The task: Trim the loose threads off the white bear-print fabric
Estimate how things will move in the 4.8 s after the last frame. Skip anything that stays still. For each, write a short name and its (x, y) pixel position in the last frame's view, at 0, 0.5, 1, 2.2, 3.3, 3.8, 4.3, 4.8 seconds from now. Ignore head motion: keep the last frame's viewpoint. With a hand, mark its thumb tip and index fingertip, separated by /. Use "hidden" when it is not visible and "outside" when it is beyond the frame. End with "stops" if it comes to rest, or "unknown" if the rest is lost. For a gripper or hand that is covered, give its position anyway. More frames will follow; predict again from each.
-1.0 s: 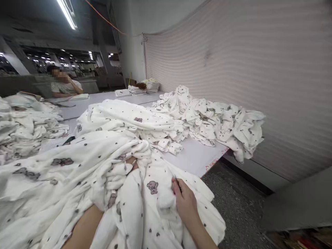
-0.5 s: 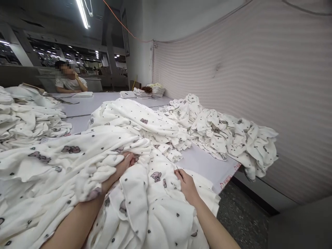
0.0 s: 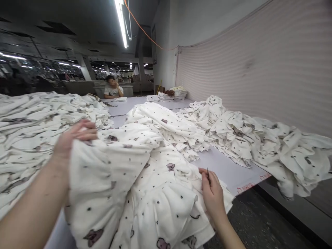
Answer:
black thread snips: (209, 177) (212, 197) (195, 174) (221, 201) (214, 197) (226, 199) (234, 203) (230, 209)
white bear-print fabric: (137, 197) (156, 198) (169, 185) (183, 185) (181, 184) (185, 186) (191, 184) (192, 181)
left hand: (99, 123)/(102, 127) (178, 194)/(182, 193) (173, 181)/(167, 185) (202, 189)/(202, 196) (205, 194)/(204, 194) (195, 197)/(200, 206) (207, 178)/(211, 174) (203, 190)/(211, 191)
right hand: (203, 174)/(198, 173) (206, 190)/(196, 188) (193, 175)/(190, 169) (211, 194)/(207, 189) (209, 195)/(203, 194) (219, 193)/(212, 198) (229, 196)/(224, 199) (227, 208)/(225, 199)

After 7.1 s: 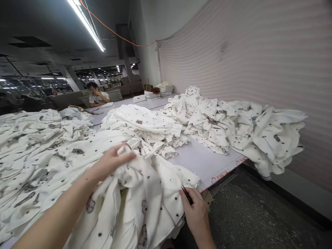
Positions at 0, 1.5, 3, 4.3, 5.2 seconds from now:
black thread snips: (187, 196) (177, 196) (188, 192) (191, 195) (182, 195)
white bear-print fabric: (135, 197) (145, 182) (126, 190) (142, 182) (140, 183)
left hand: (138, 160)/(139, 159) (166, 189)/(167, 187) (94, 156)/(97, 153) (170, 192)/(171, 194) (171, 184)/(171, 189)
right hand: (182, 191)/(179, 193) (171, 188)/(167, 189) (187, 194)/(183, 188) (184, 190)/(183, 193) (177, 194)/(174, 186)

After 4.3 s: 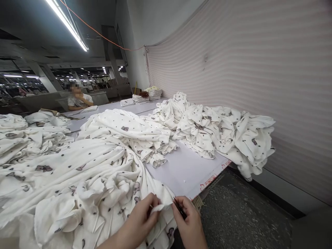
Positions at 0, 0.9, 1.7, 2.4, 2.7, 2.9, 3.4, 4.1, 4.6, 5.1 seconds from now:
black thread snips: (179, 209) (170, 210) (177, 206) (191, 213) (184, 207) (179, 202) (171, 210) (170, 204) (163, 207) (160, 207)
white bear-print fabric: (124, 201) (123, 202) (126, 206) (129, 212) (126, 211) (127, 210) (125, 209) (120, 209) (115, 206) (114, 205)
left hand: (157, 209)/(158, 211) (158, 199)/(159, 205) (136, 172)/(139, 180) (155, 206)/(160, 206) (168, 218)/(168, 207) (168, 207)/(168, 209) (148, 199)/(153, 198) (150, 208)/(151, 208) (152, 205)/(154, 203) (150, 201)/(150, 204)
right hand: (172, 204)/(171, 206) (164, 209)/(162, 200) (172, 206)/(170, 203) (186, 216)/(187, 204) (179, 208)/(176, 205) (174, 202)/(171, 200) (165, 214)/(167, 196) (166, 203)/(166, 205) (156, 199)/(154, 201) (151, 207)/(150, 202)

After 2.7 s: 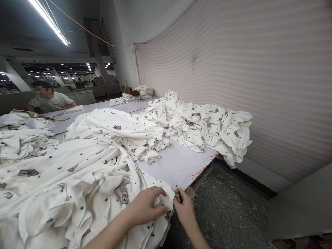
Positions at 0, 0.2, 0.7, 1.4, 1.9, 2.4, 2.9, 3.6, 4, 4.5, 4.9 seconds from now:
black thread snips: (179, 195) (175, 191) (168, 198) (166, 193) (160, 196) (157, 196) (154, 193) (170, 200) (156, 180) (166, 207) (161, 202)
white bear-print fabric: (124, 204) (125, 203) (124, 202) (119, 202) (114, 200) (113, 199) (114, 199) (110, 208) (111, 214) (106, 223) (104, 223)
left hand: (165, 205)/(164, 196) (165, 196)/(165, 198) (145, 191)/(150, 189) (148, 197)/(148, 198) (149, 195)/(151, 193) (148, 191)/(148, 194) (150, 194)/(150, 197) (82, 155)/(83, 164) (144, 192)/(147, 183) (129, 189)/(128, 190) (132, 205)/(137, 202)
right hand: (175, 196)/(172, 194) (169, 191)/(166, 190) (162, 203)/(163, 187) (162, 192)/(162, 194) (153, 189)/(152, 192) (149, 197)/(147, 194) (150, 195)/(150, 207) (166, 204)/(164, 200) (151, 181)/(149, 182) (156, 206)/(155, 205) (156, 197)/(154, 200)

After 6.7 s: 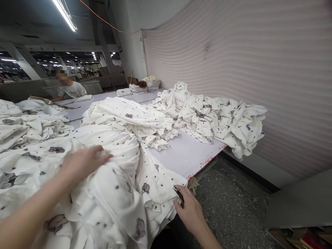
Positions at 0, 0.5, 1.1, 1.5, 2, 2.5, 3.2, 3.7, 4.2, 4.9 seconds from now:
black thread snips: (179, 196) (183, 177) (182, 174) (174, 185) (165, 190) (167, 183) (179, 179) (196, 180) (188, 184) (179, 191)
white bear-print fabric: (124, 194) (124, 197) (123, 197) (124, 197) (125, 190) (124, 189) (136, 186) (138, 183) (138, 181) (127, 185)
left hand: (113, 153)/(104, 156) (102, 183)/(123, 172) (107, 209)/(113, 204) (158, 197)/(157, 187) (154, 182)/(156, 187) (155, 182)/(154, 185) (139, 164)/(141, 166) (174, 181)/(177, 180) (162, 171)/(162, 175) (158, 182)/(161, 182)
right hand: (177, 200)/(174, 187) (179, 177)/(177, 177) (175, 172)/(174, 176) (165, 184)/(165, 186) (160, 186)/(157, 182) (159, 184)/(159, 180) (175, 178)/(173, 180) (190, 179)/(188, 178) (182, 183)/(181, 184) (173, 193)/(170, 186)

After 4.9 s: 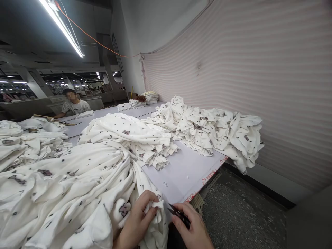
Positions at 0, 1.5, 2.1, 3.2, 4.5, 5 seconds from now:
black thread snips: (179, 215) (163, 210) (166, 211) (171, 211) (167, 190) hidden
white bear-print fabric: (122, 211) (117, 212) (114, 216) (55, 230) (89, 232) (50, 213)
left hand: (156, 205)/(159, 205) (156, 211)/(156, 212) (153, 202)/(154, 206) (42, 161)/(66, 168) (82, 178)/(90, 172) (124, 207)/(129, 198)
right hand: (172, 218)/(170, 210) (158, 208)/(157, 211) (158, 211)/(157, 208) (163, 207)/(156, 208) (161, 178)/(155, 177) (154, 166)/(152, 161)

